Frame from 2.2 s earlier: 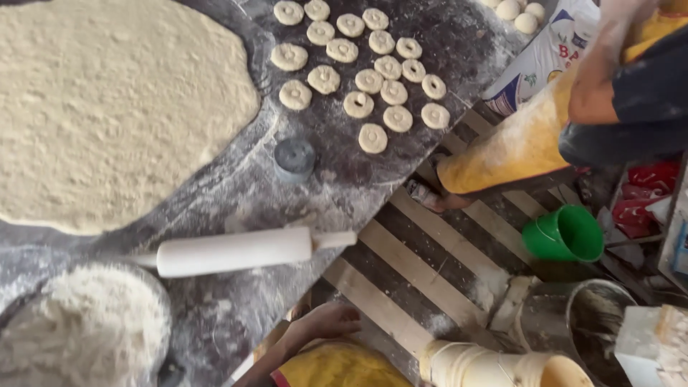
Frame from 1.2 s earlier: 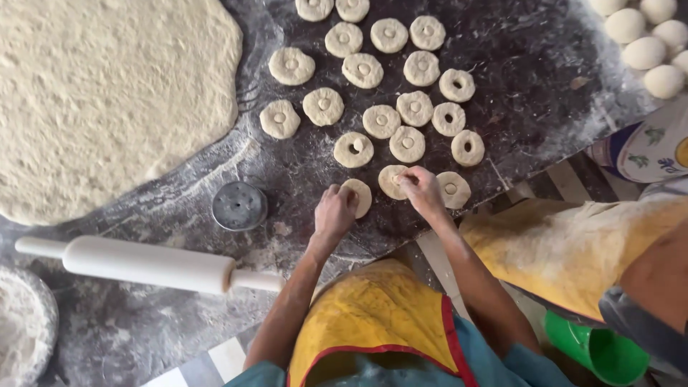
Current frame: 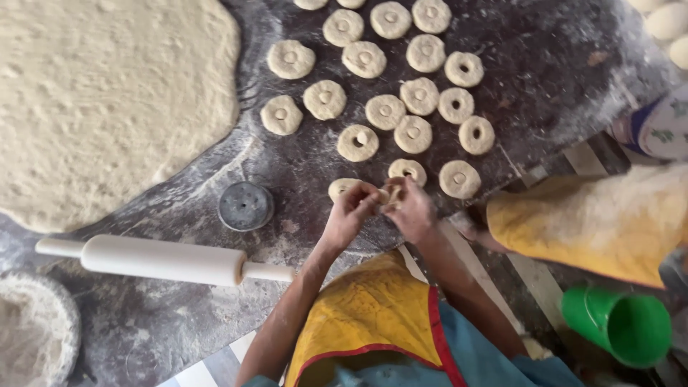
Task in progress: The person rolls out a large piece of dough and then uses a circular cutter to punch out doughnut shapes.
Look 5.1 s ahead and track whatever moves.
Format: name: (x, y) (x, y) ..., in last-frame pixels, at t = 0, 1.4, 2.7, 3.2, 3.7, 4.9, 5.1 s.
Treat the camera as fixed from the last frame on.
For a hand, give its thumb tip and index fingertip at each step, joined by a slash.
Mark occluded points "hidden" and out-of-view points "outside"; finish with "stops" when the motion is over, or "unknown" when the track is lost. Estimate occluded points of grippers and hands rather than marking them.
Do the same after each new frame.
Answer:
raw doughnut ring: (477, 135) (477, 135) (480, 152) (485, 155) outside outside outside
small dough scrap: (387, 196) hidden (303, 209) (297, 205) (316, 203) stops
left hand: (367, 191)/(368, 192) (347, 207)/(352, 202) (308, 203)/(305, 202) (305, 200)/(302, 197) (319, 196)/(314, 192) (346, 182)/(321, 162) (351, 186)/(339, 167)
right hand: (406, 179)/(395, 179) (452, 180)/(451, 165) (481, 154)/(491, 150) (507, 155)/(501, 154) outside (419, 83)/(414, 80) (380, 133)/(374, 130)

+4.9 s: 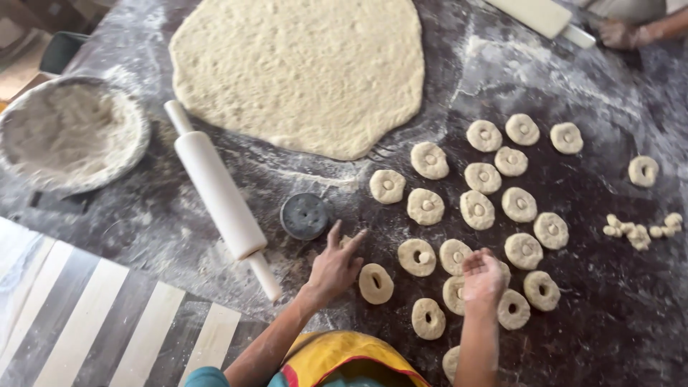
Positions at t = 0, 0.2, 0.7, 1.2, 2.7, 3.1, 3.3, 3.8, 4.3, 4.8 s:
large sheet of dough: (301, 65) (301, 65) (301, 65) (301, 65) (312, 50) (302, 51) (306, 49) (316, 52) (309, 52) (309, 47)
white rolling pin: (220, 195) (220, 195) (220, 195) (185, 167) (148, 152) (148, 152) (148, 152) (148, 152) (170, 179) (190, 163)
round metal doughnut cutter: (306, 216) (306, 216) (306, 216) (287, 187) (334, 236) stops
left hand: (360, 257)/(360, 226) (361, 264)/(367, 243) (286, 241)/(295, 227) (221, 216)/(226, 212) (276, 129)/(279, 127) (273, 141)/(274, 140) (270, 141)/(273, 140) (236, 116)/(243, 98) (191, 102)/(203, 99) (199, 109)/(196, 116)
right hand: (486, 256)/(484, 250) (420, 255)/(418, 248) (331, 250)/(336, 241) (281, 195)/(297, 171) (361, 154)/(367, 153) (185, 136)/(195, 135) (239, 119)/(254, 115) (238, 201)/(264, 192) (222, 273)/(259, 247) (271, 264)/(285, 260)

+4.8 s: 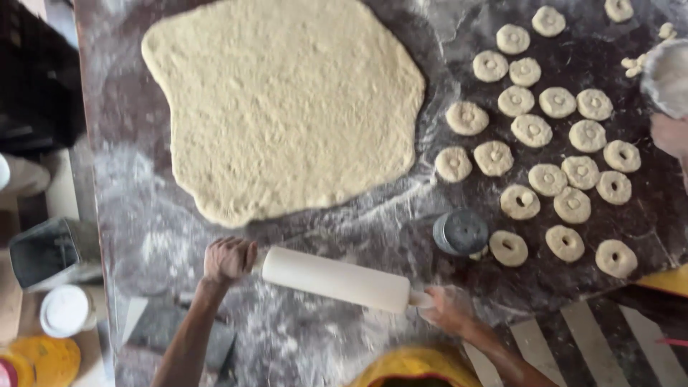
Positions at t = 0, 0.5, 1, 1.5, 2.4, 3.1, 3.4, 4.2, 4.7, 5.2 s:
white rolling pin: (335, 281) (334, 129) (321, 95) (297, 185) (371, 32) (340, 147) (346, 109) outside outside (369, 86)
left hand: (254, 236)/(249, 245) (266, 122)/(262, 132) (271, 96)/(265, 98) (244, 172)/(240, 173) (307, 31)/(304, 33) (275, 150)/(269, 147) (280, 122)/(275, 119) unknown
right hand: (423, 304)/(426, 290) (411, 175)/(418, 180) (420, 141)/(425, 146) (405, 212)/(409, 218) (466, 76)/(470, 78) (436, 181)/(439, 182) (437, 134)/(442, 134) outside (497, 24)/(502, 27) (454, 130)/(461, 128)

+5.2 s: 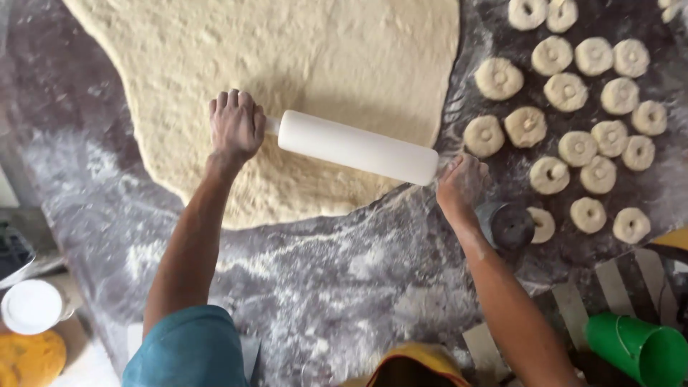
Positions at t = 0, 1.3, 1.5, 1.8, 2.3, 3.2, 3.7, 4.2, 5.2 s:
white rolling pin: (358, 148) (278, 266) (274, 258) (323, 288) (169, 246) (336, 329) (207, 300) (178, 265) (363, 247)
left hand: (261, 109)/(251, 106) (131, 275)/(123, 272) (135, 284)/(138, 293) (215, 377)/outside (39, 376)/(55, 383) outside outside outside (234, 282)/(227, 298)
right hand: (451, 162)/(459, 159) (373, 249)/(381, 252) (363, 236)/(371, 237) (363, 209)/(374, 216) (199, 147)/(212, 147) (349, 241)/(353, 236) (233, 197)/(239, 193) (252, 204)/(258, 199) (465, 217)/(466, 217)

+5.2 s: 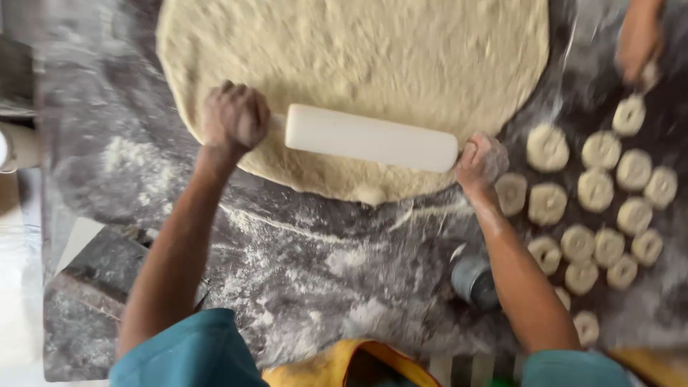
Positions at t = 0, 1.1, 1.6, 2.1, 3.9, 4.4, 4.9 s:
white rolling pin: (372, 139) (501, 116) (397, 170) (361, 272) (332, 121) stops
round metal doughnut cutter: (474, 282) (474, 282) (474, 282) (474, 282) (228, 102) (252, 106) (206, 102)
right hand: (468, 138)/(467, 144) (581, 175)/(581, 176) (488, 230)/(488, 231) (462, 314)/(461, 307) (132, 120)/(160, 69) (196, 88)/(231, 60) (175, 42)/(202, 42)

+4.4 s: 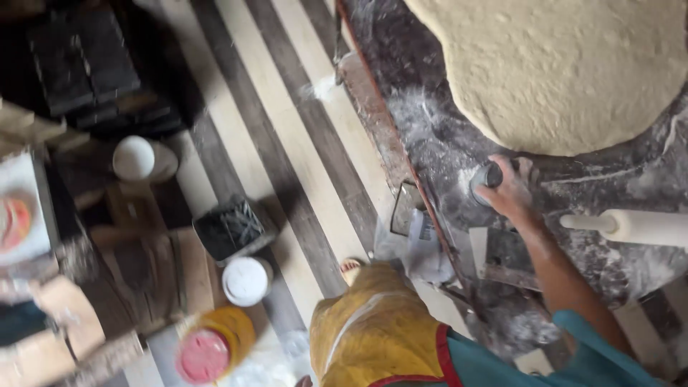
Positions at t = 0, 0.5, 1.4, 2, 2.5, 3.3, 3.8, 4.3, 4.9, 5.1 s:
large sheet of dough: (559, 65) (559, 65) (487, 18) outside outside outside (452, 8) (492, 17) (496, 19) outside
round metal doughnut cutter: (487, 182) (446, 200) stops
right hand: (475, 191)/(493, 159) (439, 171)/(455, 160) (481, 125)/(481, 129) (451, 113)/(461, 118) (455, 118)/(462, 126) (477, 135)/(489, 143) (526, 91)/(526, 100) (527, 136)/(531, 146) (486, 162)/(492, 171) (477, 174)/(491, 186)

